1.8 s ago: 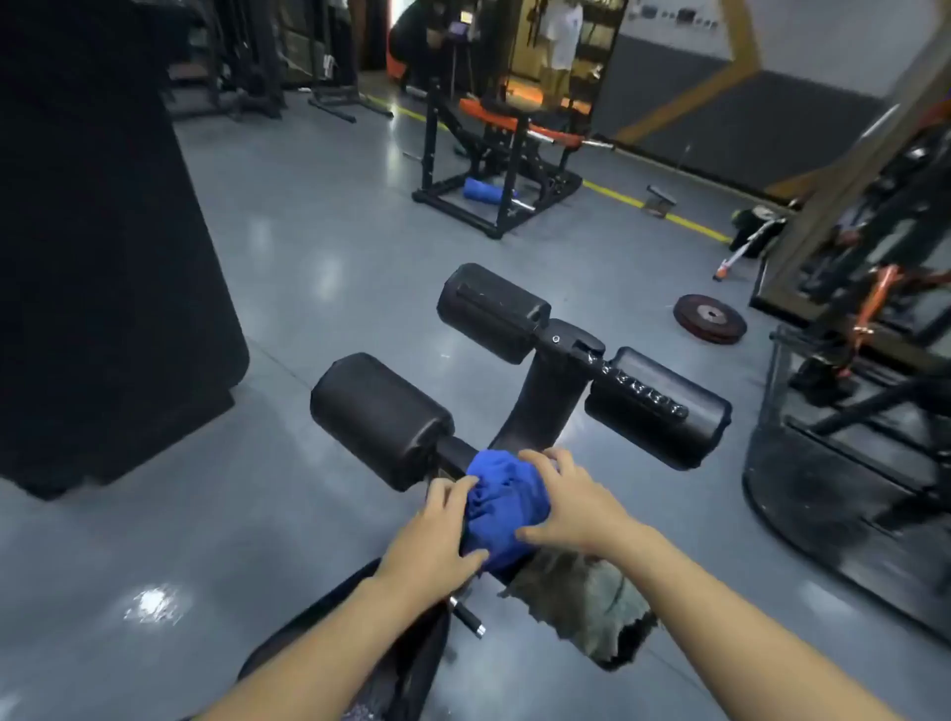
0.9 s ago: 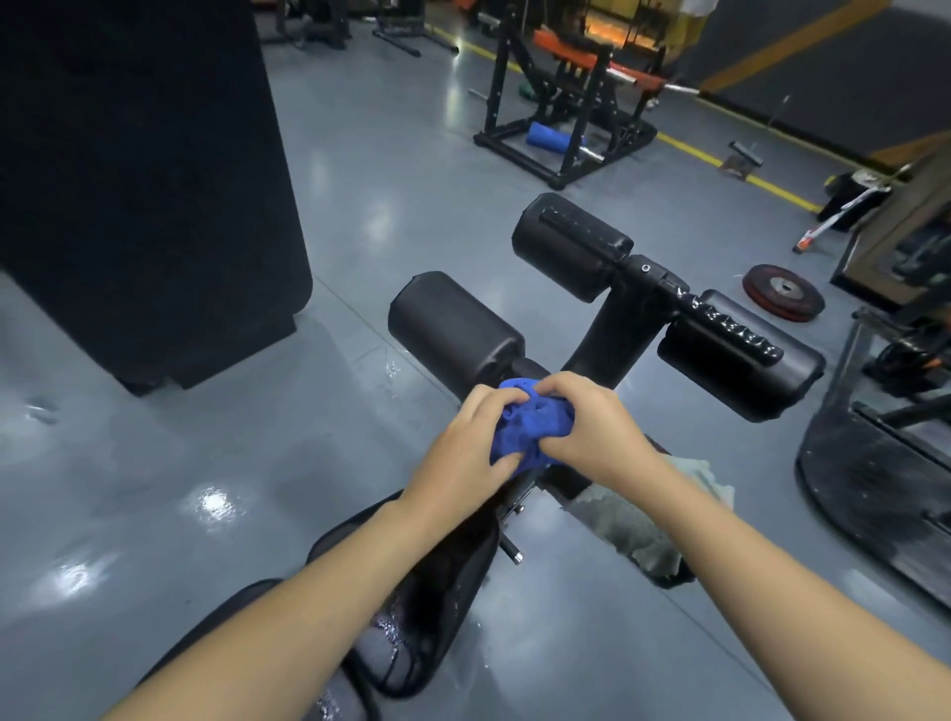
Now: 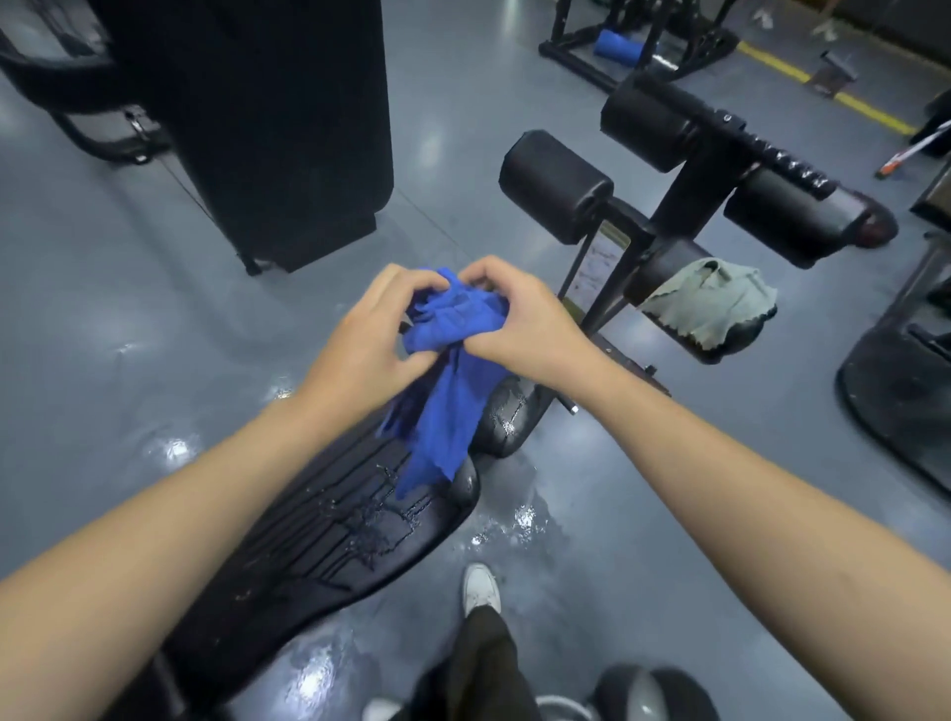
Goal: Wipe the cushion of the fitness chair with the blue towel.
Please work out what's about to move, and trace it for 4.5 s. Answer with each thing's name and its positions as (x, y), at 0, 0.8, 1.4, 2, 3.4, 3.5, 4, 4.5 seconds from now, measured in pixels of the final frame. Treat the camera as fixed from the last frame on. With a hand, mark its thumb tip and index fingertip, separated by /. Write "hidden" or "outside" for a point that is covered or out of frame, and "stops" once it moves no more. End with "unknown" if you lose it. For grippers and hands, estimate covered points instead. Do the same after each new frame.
blue towel: (450, 364) (449, 418) (509, 421) (508, 446) (488, 453) (492, 452) (516, 430) (524, 421)
left hand: (433, 345)/(444, 293) (443, 403)/(449, 363) (492, 424)/(494, 397) (500, 447)/(503, 426) (483, 486)/(476, 463) (484, 487)/(476, 466) (487, 501)/(479, 476) (493, 468)/(482, 453)
right hand: (475, 340)/(457, 299) (481, 400)/(459, 368) (521, 419)/(507, 400) (515, 438)/(510, 423) (490, 467)/(491, 430) (499, 466)/(498, 432) (524, 437)/(519, 403) (525, 433)/(531, 393)

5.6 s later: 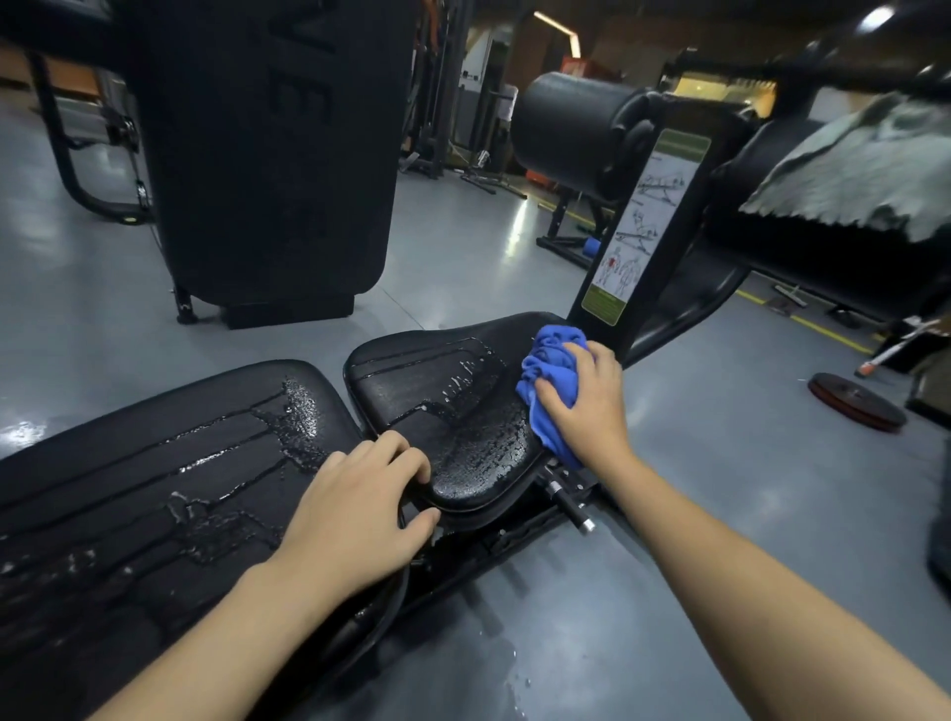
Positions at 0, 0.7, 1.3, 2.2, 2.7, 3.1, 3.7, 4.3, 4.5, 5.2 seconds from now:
blue towel: (548, 384) (410, 462) (351, 376) (402, 429) (354, 367) (437, 353) (497, 418) (545, 338) (543, 339) (488, 339)
left hand: (438, 514)/(424, 486) (385, 511)/(373, 487) (398, 462)/(385, 470) (386, 460)/(379, 463) (388, 467)/(376, 467) (393, 467)/(378, 468) (393, 466)/(377, 470) (398, 476)/(382, 474) (401, 477)/(385, 466) (411, 456)/(399, 418)
right hand: (542, 382)/(563, 353) (398, 485)/(407, 420) (331, 375)/(347, 342) (381, 438)/(394, 385) (335, 353)/(355, 337) (424, 339)/(433, 319) (490, 411)/(494, 368) (534, 316)/(552, 304) (531, 323)/(550, 305) (470, 325)/(487, 305)

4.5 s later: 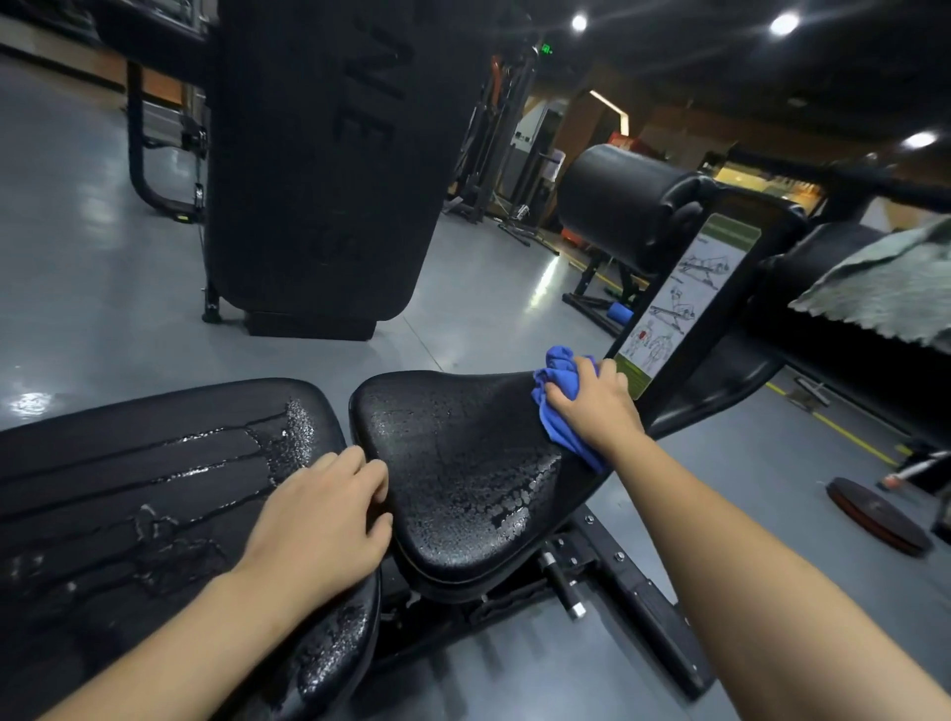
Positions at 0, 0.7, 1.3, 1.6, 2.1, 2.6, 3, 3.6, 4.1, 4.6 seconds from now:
blue towel: (560, 401) (503, 392) (451, 384) (517, 383) (537, 450) (402, 522) (373, 443) (423, 384) (549, 404) (465, 493)
left hand: (387, 529)/(372, 515) (402, 508)/(397, 464) (403, 508)/(398, 460) (402, 511)/(396, 464) (400, 523)/(394, 473) (355, 526)/(367, 475) (353, 511)/(352, 464) (373, 492)/(372, 478) (374, 503)/(370, 482) (371, 508)/(366, 492)
right hand: (550, 383)/(572, 367) (487, 375)/(507, 356) (433, 369)/(442, 362) (504, 364)/(518, 359) (531, 455)/(553, 416) (392, 555)/(414, 481) (349, 449)/(376, 401) (409, 369)/(423, 364) (540, 392)/(554, 372) (459, 513)/(472, 455)

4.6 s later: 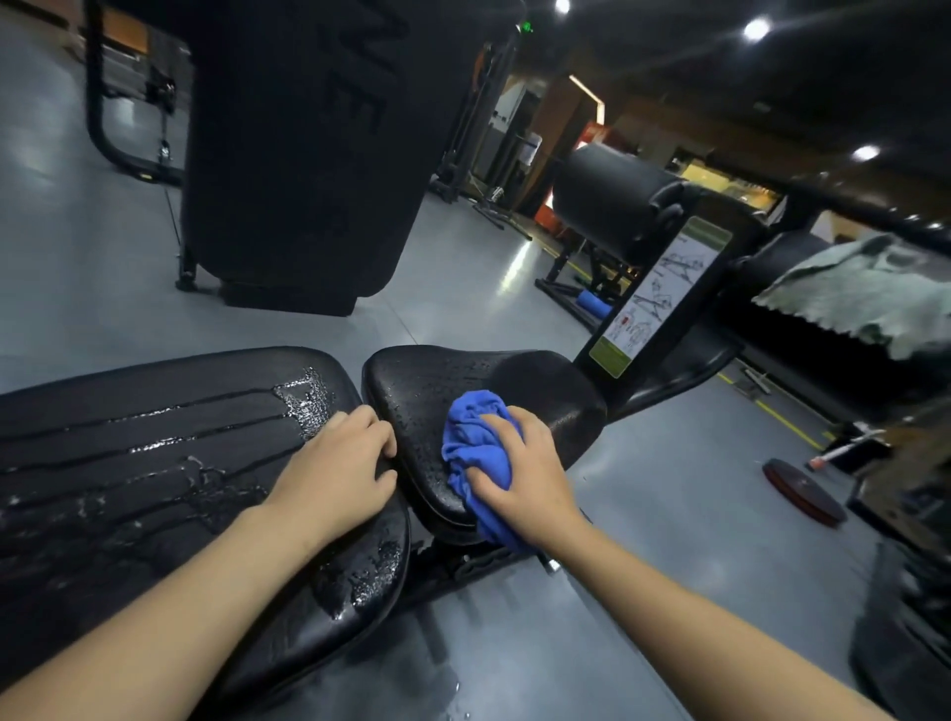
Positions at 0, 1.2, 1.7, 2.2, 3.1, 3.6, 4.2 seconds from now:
blue towel: (477, 453) (533, 453) (435, 484) (328, 486) (302, 536) (314, 428) (259, 391)
left hand: (399, 463)/(395, 449) (370, 488)/(375, 476) (286, 496)/(294, 480) (237, 516)/(247, 490) (213, 530)/(226, 498) (218, 509)/(220, 484) (210, 511)/(214, 480)
right hand: (474, 470)/(482, 421) (526, 460)/(555, 425) (440, 500)/(448, 451) (327, 506)/(328, 448) (287, 547)/(303, 476) (265, 381)/(284, 348) (179, 342)/(208, 344)

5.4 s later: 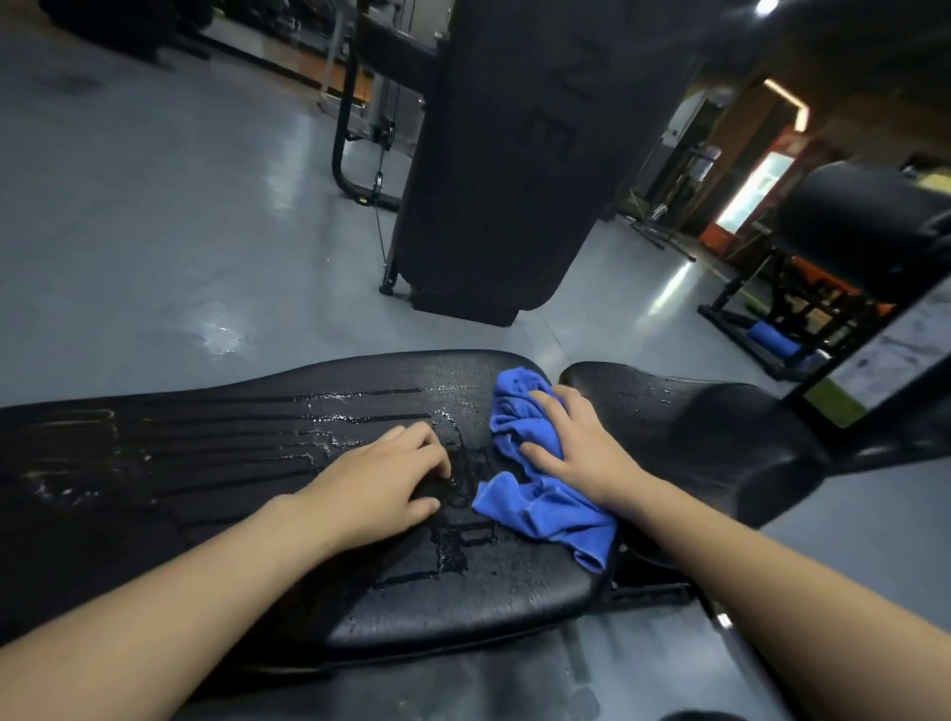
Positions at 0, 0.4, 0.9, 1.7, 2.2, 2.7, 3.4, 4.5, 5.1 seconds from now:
blue towel: (532, 464) (534, 551) (438, 574) (338, 583) (517, 536) (464, 490) (471, 420) (435, 430) (325, 411)
left hand: (443, 498)/(450, 471) (413, 525)/(423, 492) (345, 561)/(359, 515) (258, 572)/(272, 526) (264, 578)/(283, 527) (267, 574)/(284, 522) (269, 572)/(283, 523) (263, 565)/(278, 520) (260, 559)/(273, 513)
right hand: (523, 446)/(530, 395) (528, 570)/(535, 487) (424, 636)/(441, 515) (331, 642)/(352, 525) (506, 573)/(519, 482) (401, 461)/(413, 398) (417, 381)/(439, 340) (386, 396)/(404, 357) (250, 377)/(271, 357)

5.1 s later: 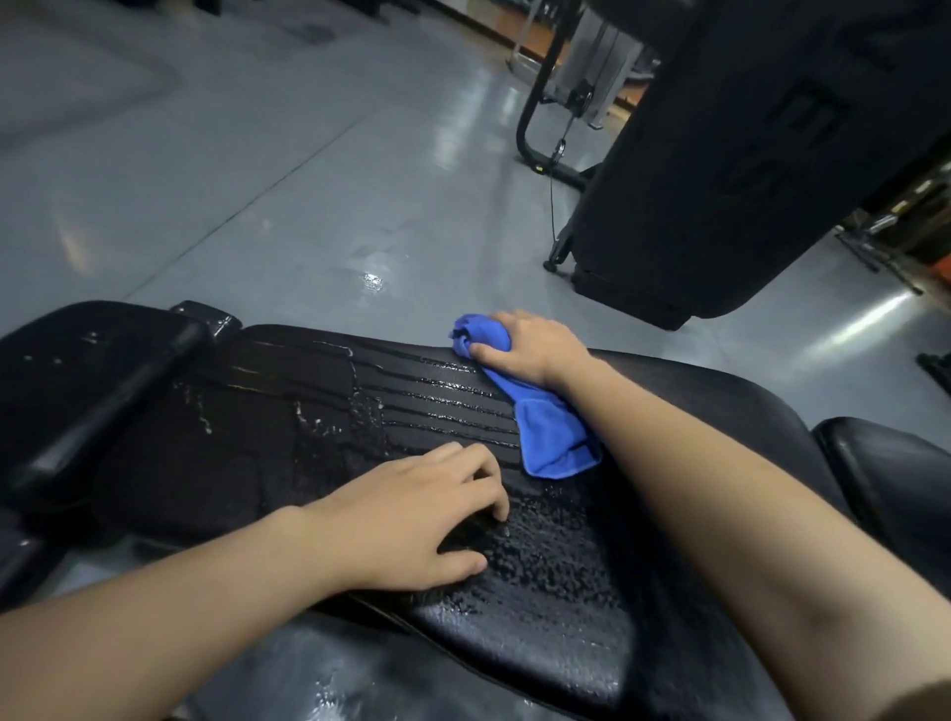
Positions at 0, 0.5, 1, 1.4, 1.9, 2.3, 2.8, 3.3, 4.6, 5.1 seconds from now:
blue towel: (529, 398) (567, 395) (629, 517) (557, 598) (591, 427) (578, 430) (478, 619) (533, 526) (514, 572) (516, 459)
left hand: (495, 561)/(509, 513) (483, 570)/(505, 525) (469, 574)/(493, 530) (442, 575)/(455, 526) (445, 567)/(459, 523) (445, 564)/(459, 525) (373, 554)/(390, 505) (364, 551)/(379, 493) (346, 567)/(378, 483) (342, 550)/(366, 477)
right hand: (470, 346)/(485, 328) (542, 350)/(557, 336) (605, 501)/(611, 428) (528, 605)/(528, 509) (534, 364)/(550, 327) (522, 379)/(538, 335) (469, 654)/(458, 544) (463, 470)/(474, 401) (462, 532)/(470, 447) (454, 390)/(480, 341)

